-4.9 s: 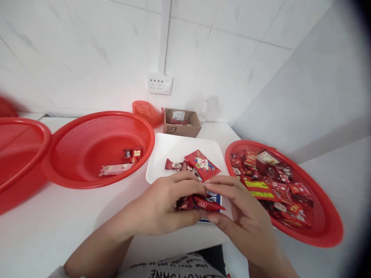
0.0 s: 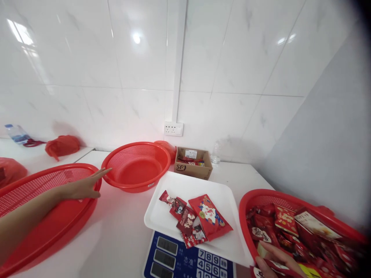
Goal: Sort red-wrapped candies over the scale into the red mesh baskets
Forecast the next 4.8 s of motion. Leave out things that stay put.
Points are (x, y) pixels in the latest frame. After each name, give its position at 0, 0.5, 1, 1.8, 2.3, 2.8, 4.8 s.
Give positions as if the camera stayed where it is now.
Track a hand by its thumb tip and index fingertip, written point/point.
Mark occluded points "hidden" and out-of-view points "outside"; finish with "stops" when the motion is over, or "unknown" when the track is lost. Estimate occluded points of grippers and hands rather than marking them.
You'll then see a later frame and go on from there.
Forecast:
small red and white twist candy: (167, 198) (167, 198) (166, 185) hidden hidden hidden hidden

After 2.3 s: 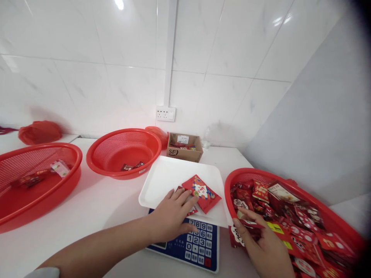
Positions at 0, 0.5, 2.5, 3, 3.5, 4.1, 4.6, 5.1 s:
orange-red candy with yellow lettering: hidden hidden hidden (184, 209) (200, 182) (193, 196) (191, 198) (188, 195)
dark red candy with white lettering: hidden hidden (234, 232) (176, 231) (183, 204) stops
left hand: (197, 233)/(199, 200) (171, 207)/(185, 199) (158, 174)/(160, 164) (171, 194)/(178, 192) (166, 195)/(168, 189) (163, 198)/(162, 183) (165, 197)/(168, 190) (173, 203)/(174, 195)
right hand: (235, 217)/(238, 211) (235, 218)/(236, 211) (235, 214)/(237, 204) (174, 210)/(177, 185) (196, 183)/(200, 169) (191, 195)/(188, 179) (190, 208)/(186, 195) (190, 203)/(187, 193)

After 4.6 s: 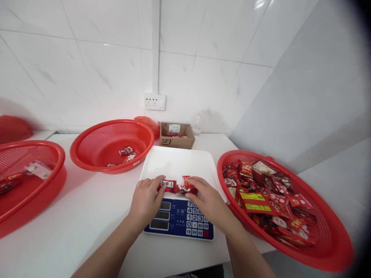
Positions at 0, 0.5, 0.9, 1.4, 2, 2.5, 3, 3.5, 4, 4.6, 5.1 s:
red candy with white label: (169, 185) (171, 183) (170, 177) (165, 177) stops
orange-red candy with yellow lettering: (188, 182) (185, 180) (184, 176) stops
dark red candy with white lettering: hidden hidden hidden hidden hidden hidden hidden hidden hidden (232, 173) (189, 204)
left hand: (163, 185)/(165, 178) (172, 189)/(172, 182) (167, 183)/(167, 183) (180, 197)/(185, 187) (180, 200)/(185, 188) unknown
right hand: (189, 191)/(183, 180) (188, 187)/(184, 179) (179, 194)/(181, 192) (188, 182)/(180, 175) (195, 182)/(184, 180) (232, 189)/(224, 186) (241, 194)/(231, 187) (225, 192)/(225, 188) (225, 186)/(225, 178) (228, 172)/(228, 174) (194, 206)/(187, 200)

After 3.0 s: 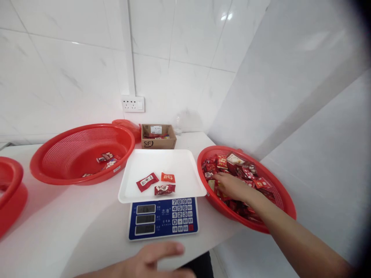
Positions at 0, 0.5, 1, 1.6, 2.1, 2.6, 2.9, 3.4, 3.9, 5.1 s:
dark red candy with white lettering: hidden hidden hidden (210, 168) (171, 204) (183, 192) (180, 185) stops
right hand: (219, 186)/(211, 181) (206, 186)/(205, 182) (206, 180)/(205, 173) (206, 167)/(207, 170) (174, 205)/(168, 199) (187, 194)/(186, 196) (192, 192)/(182, 190) (205, 181)/(204, 179) (204, 174)/(204, 171) (209, 164)/(210, 160)

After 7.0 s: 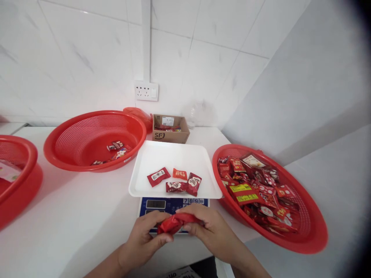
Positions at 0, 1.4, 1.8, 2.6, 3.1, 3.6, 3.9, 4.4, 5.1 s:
round red mesh basket: (96, 141) (96, 141) (96, 141) (96, 141) (96, 141) (95, 146) (94, 147) (94, 139) (76, 117)
large red packet with cartoon print: hidden hidden hidden hidden hidden hidden hidden (115, 155) (108, 149)
red packet with gold circle: (176, 223) (177, 166) stops
left hand: (172, 235)/(173, 220) (163, 223)/(170, 218) (164, 221)/(170, 217) (115, 179)/(112, 166) (88, 184)/(87, 174) (70, 182)/(50, 178) (82, 173)/(86, 176) (96, 173)/(97, 163) (86, 177)/(87, 158)
right hand: (182, 223)/(175, 217) (191, 183)/(187, 176) (199, 188)/(194, 176) (219, 193)/(214, 182) stops

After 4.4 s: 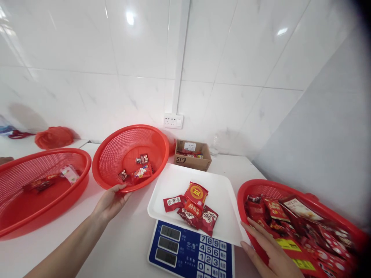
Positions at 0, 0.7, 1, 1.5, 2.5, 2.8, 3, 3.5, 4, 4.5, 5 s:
round red mesh basket: (131, 158) (125, 142) (122, 146) (124, 151) (129, 159) (125, 161) (126, 161) (127, 166) stops
large red packet with cartoon print: (142, 172) (138, 167) (130, 169) hidden hidden hidden hidden (112, 170) (115, 166) (117, 163) (120, 164)
left hand: (126, 186)/(128, 177) (119, 187)/(122, 172) (110, 181)/(114, 170) unknown

